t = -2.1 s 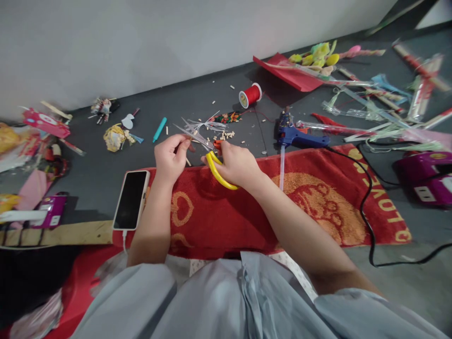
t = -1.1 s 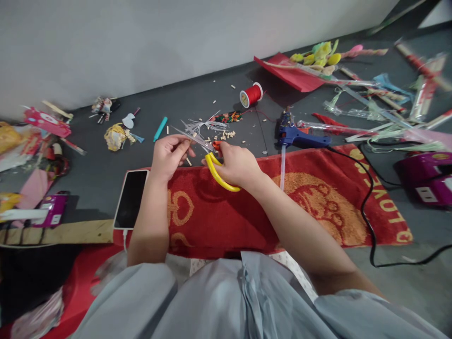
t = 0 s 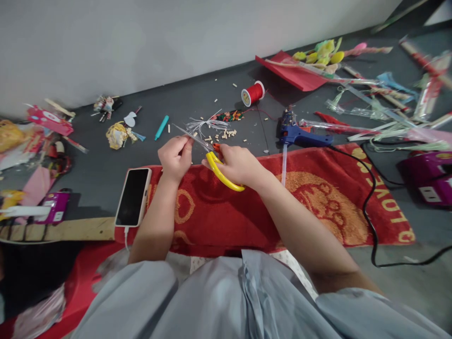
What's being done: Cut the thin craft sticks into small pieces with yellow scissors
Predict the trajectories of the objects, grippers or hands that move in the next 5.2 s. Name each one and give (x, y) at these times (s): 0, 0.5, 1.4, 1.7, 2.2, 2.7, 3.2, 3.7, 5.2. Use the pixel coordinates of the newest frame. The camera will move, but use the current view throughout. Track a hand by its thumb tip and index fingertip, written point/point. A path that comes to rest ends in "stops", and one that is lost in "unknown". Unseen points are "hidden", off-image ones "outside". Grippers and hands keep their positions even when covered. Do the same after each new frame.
yellow-handled scissors: (210, 150) (210, 147) (211, 146) (210, 146) (210, 148) (210, 148) (210, 149) (210, 149) (216, 139)
thin wooden craft stick: (191, 137) (192, 135) (191, 131) (192, 131) (193, 133) (193, 135) (193, 138) (192, 138) (166, 127)
left hand: (194, 138)/(195, 148) (191, 138)/(195, 142) (189, 134)/(195, 138) (191, 136)/(197, 140) (192, 137)/(197, 140) (193, 137)/(195, 148) (195, 140)/(189, 155) (194, 139)/(191, 154) (233, 179)/(208, 126)
right hand: (200, 161)/(219, 161) (199, 154)/(217, 167) (201, 157)/(222, 154) (200, 158)/(220, 155) (199, 159)/(220, 156) (200, 158)/(221, 157) (200, 159)/(219, 155) (208, 159)/(220, 156) (204, 147)/(209, 156)

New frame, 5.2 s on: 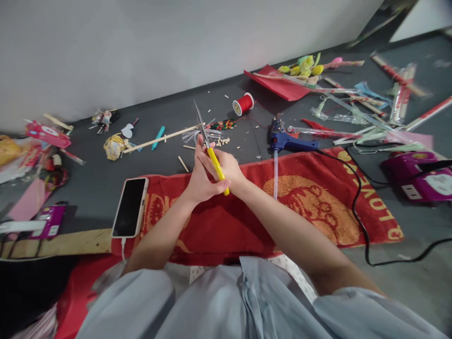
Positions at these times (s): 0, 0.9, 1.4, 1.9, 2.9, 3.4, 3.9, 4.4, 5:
yellow-handled scissors: (210, 148) (205, 153) (205, 155) stops
thin wooden craft stick: (162, 138) (187, 143) (187, 146) (187, 146) (184, 149) (183, 149) (185, 147) (186, 146) (186, 150)
left hand: (227, 186)/(202, 137) (185, 147)/(184, 143) (184, 147)/(185, 149) (185, 147)/(187, 151) (185, 147)/(186, 153) (187, 148)/(185, 157) (185, 146)/(187, 152) (187, 146)/(189, 159) (187, 148)/(188, 162)
right hand: (198, 156)/(204, 164) (196, 163)/(212, 161) (196, 165)/(211, 160) (196, 166)/(212, 161) (196, 168)/(212, 160) (197, 168)/(212, 160) (202, 169)/(212, 164) (198, 165)/(214, 162) (197, 169)/(214, 161)

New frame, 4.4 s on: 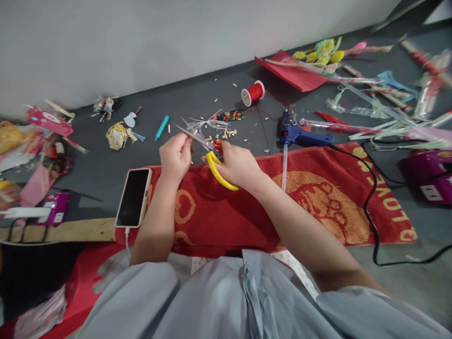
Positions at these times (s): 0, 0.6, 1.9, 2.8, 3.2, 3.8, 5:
left hand: (193, 136)/(194, 150) (193, 137)/(192, 153) (191, 138)/(187, 155) (189, 139)/(195, 142) (184, 137)/(190, 140) (194, 135)/(197, 137) (194, 136)/(199, 134)

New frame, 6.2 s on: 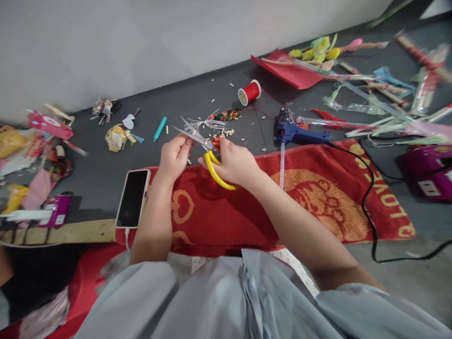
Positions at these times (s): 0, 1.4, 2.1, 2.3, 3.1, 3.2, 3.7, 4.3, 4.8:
right hand: (198, 158)/(220, 151) (205, 156)/(221, 153) (208, 160)/(216, 150) (207, 161)/(217, 152) (206, 157)/(220, 151) (204, 158)/(219, 150) (202, 160)/(217, 150) (201, 162)/(216, 153) (207, 162)/(217, 156)

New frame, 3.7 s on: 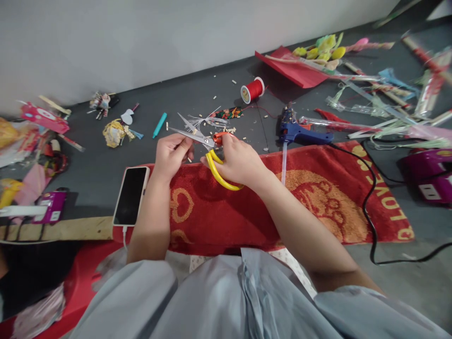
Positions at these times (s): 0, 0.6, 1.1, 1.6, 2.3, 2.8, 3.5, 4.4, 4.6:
left hand: (193, 136)/(194, 152) (194, 140)/(197, 150) (196, 139)/(197, 151) (196, 136)/(198, 142) (193, 136)/(196, 140) (191, 134)/(193, 151) (193, 137)/(197, 144) stops
right hand: (203, 158)/(218, 148) (202, 160)/(217, 151) (208, 160)/(218, 155) (210, 155)/(222, 152) (200, 156)/(220, 146) (195, 162)/(215, 144) (197, 160)/(217, 148) (209, 158)/(219, 158) (209, 159)/(221, 161)

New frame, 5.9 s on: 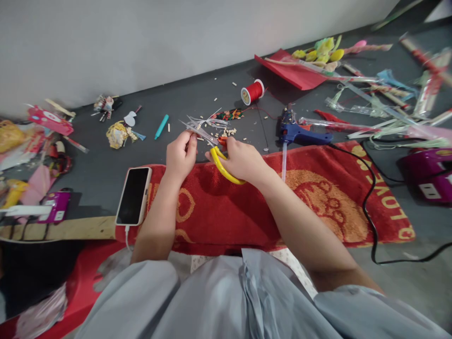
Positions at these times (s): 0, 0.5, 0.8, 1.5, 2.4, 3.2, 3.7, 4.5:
yellow-handled scissors: (214, 144) (214, 145) (213, 145) (212, 144) (217, 138) (215, 138) (217, 132) (212, 141)
thin wooden craft stick: (194, 131) (195, 131) (195, 131) (196, 127) (175, 123) (176, 127) (197, 121) (194, 132)
left hand: (195, 135)/(200, 139) (196, 135)/(200, 140) (196, 135)/(200, 139) (195, 136)/(198, 134) (231, 181)/(226, 137) (230, 176)/(222, 132) (202, 141)/(205, 134) (191, 135)/(198, 140)
right hand: (204, 153)/(224, 150) (205, 153)/(223, 152) (205, 152)/(223, 153) (205, 150)/(224, 153) (205, 143)/(213, 152) (204, 145)/(212, 153) (212, 141)/(228, 143) (203, 152)/(221, 147)

